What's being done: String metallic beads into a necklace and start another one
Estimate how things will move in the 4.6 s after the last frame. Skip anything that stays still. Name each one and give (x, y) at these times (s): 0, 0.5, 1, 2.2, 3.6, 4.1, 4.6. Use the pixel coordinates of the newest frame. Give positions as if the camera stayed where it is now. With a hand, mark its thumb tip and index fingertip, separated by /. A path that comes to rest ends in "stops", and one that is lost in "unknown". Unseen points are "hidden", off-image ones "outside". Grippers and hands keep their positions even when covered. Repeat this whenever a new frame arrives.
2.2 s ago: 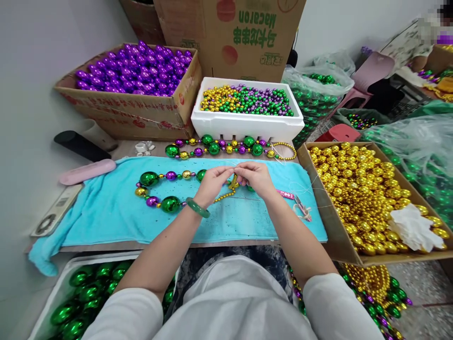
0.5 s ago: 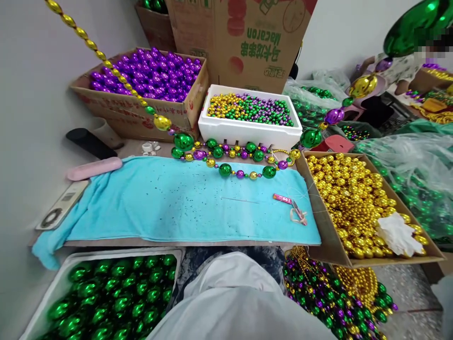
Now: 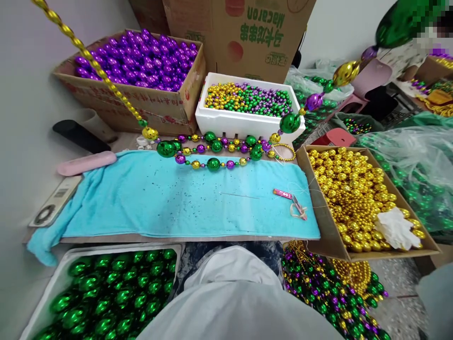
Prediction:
green, purple and gold bead necklace: hidden (226, 169) (212, 182) (211, 178) (213, 183) stops

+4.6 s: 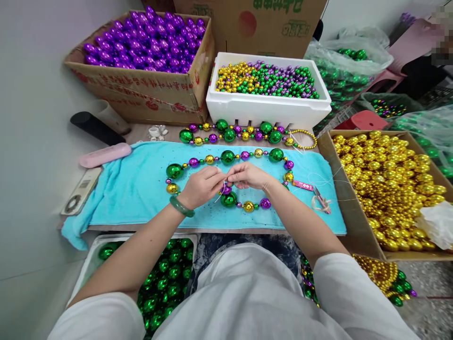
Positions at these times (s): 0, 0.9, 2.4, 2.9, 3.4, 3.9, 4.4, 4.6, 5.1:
green, purple and gold bead necklace: (230, 174) (230, 173) (227, 182) (229, 183) (228, 185) (229, 183) (230, 182) (230, 182) (238, 184)
left hand: (224, 179)/(227, 180) (218, 173)/(223, 172) (221, 176)/(220, 180) (229, 182)/(226, 187) (232, 182)/(228, 187) (236, 182)/(233, 186) (245, 190)/(244, 191) (244, 192)/(244, 196) (243, 192)/(247, 197)
right hand: (228, 180)/(227, 180) (229, 162)/(235, 168) (235, 167)/(244, 174) (226, 179)/(238, 179) (231, 175)/(242, 176) (235, 171)/(246, 173) (235, 171)/(246, 173) (236, 172)/(247, 174) (239, 174)/(250, 174)

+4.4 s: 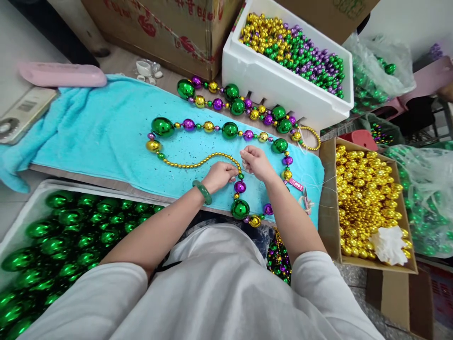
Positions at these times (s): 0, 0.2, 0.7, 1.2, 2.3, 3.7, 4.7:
green, purple and gold bead necklace: (226, 161) (227, 160) (233, 165) (234, 156) (231, 157) stops
left hand: (240, 173)/(238, 174) (238, 175)/(237, 179) (236, 175)/(239, 180) (248, 168)/(250, 175) (245, 178)/(236, 181) (236, 174)/(235, 181) (231, 174)/(233, 179)
right hand: (236, 149)/(247, 155) (237, 151)/(248, 157) (239, 154)/(250, 158) (255, 139)/(265, 148) (220, 192)/(220, 193) (235, 186)/(231, 180) (242, 154)/(250, 159)

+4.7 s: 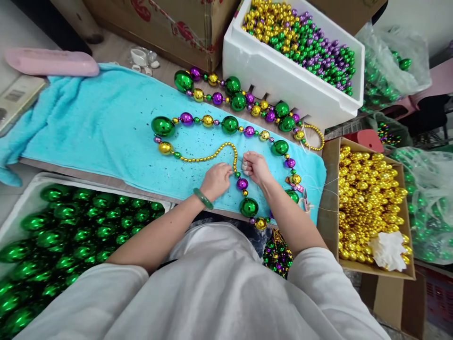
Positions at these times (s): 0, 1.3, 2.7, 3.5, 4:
left hand: (229, 173)/(231, 179) (237, 166)/(234, 169) (246, 163)/(246, 163) (241, 161)/(242, 154) (243, 167)/(246, 167)
right hand: (241, 153)/(249, 158) (246, 154)/(253, 157) (245, 157)/(244, 159) (242, 165)/(238, 166) (242, 167)/(245, 166)

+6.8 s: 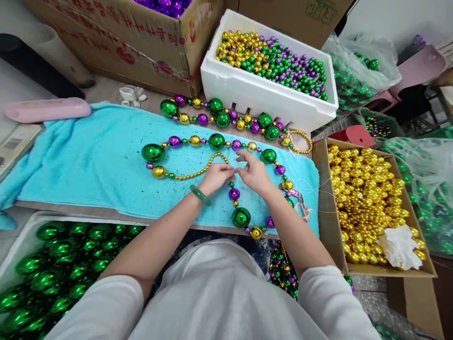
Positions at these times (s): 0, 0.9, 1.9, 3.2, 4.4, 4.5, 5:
green, purple and gold bead necklace: (222, 172) (221, 173) (221, 173) (222, 173) (254, 177) (246, 175) (248, 178)
left hand: (238, 171)/(236, 175) (230, 180)/(239, 169) (218, 183)/(215, 188) (235, 173)/(226, 179) (275, 194)/(268, 193) (271, 190)/(263, 189) (275, 187)/(266, 187)
right hand: (236, 170)/(232, 156) (232, 180)/(234, 180) (252, 178)/(253, 178) (235, 171)/(243, 174) (317, 165)/(315, 164) (322, 177)/(325, 173) (255, 206)/(260, 187)

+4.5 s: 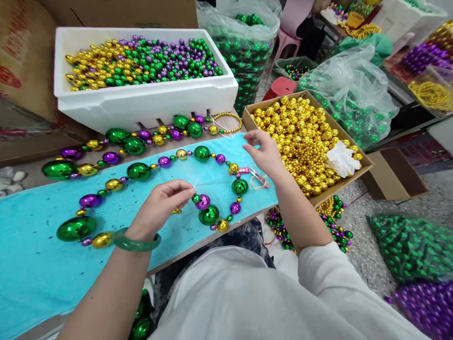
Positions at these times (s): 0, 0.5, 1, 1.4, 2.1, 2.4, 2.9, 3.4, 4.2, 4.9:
green, purple and gold bead necklace: (161, 195) (165, 195) (170, 196) (177, 189) (175, 195) (174, 194) (176, 194) (178, 196) (171, 195) (177, 197)
small pink-handled scissors: (259, 180) (259, 180) (259, 180) (259, 180) (259, 180) (259, 180) (259, 180) (259, 180) (259, 180) (275, 179)
left hand: (198, 191)/(195, 194) (196, 188)/(193, 190) (167, 215)/(166, 217) (115, 192)/(122, 188) (187, 200)/(193, 197) (194, 202)/(198, 197) (196, 199)/(199, 203) (195, 199)/(198, 206) (196, 198)/(193, 200) (197, 197)/(194, 200)
right hand: (243, 148)/(243, 144) (191, 214)/(191, 193) (212, 182)/(214, 173) (197, 200)/(196, 187) (187, 206)/(184, 185) (189, 196)/(191, 179) (190, 191)/(191, 182) (195, 184)/(199, 177) (261, 177)/(259, 177) (275, 175)/(272, 177)

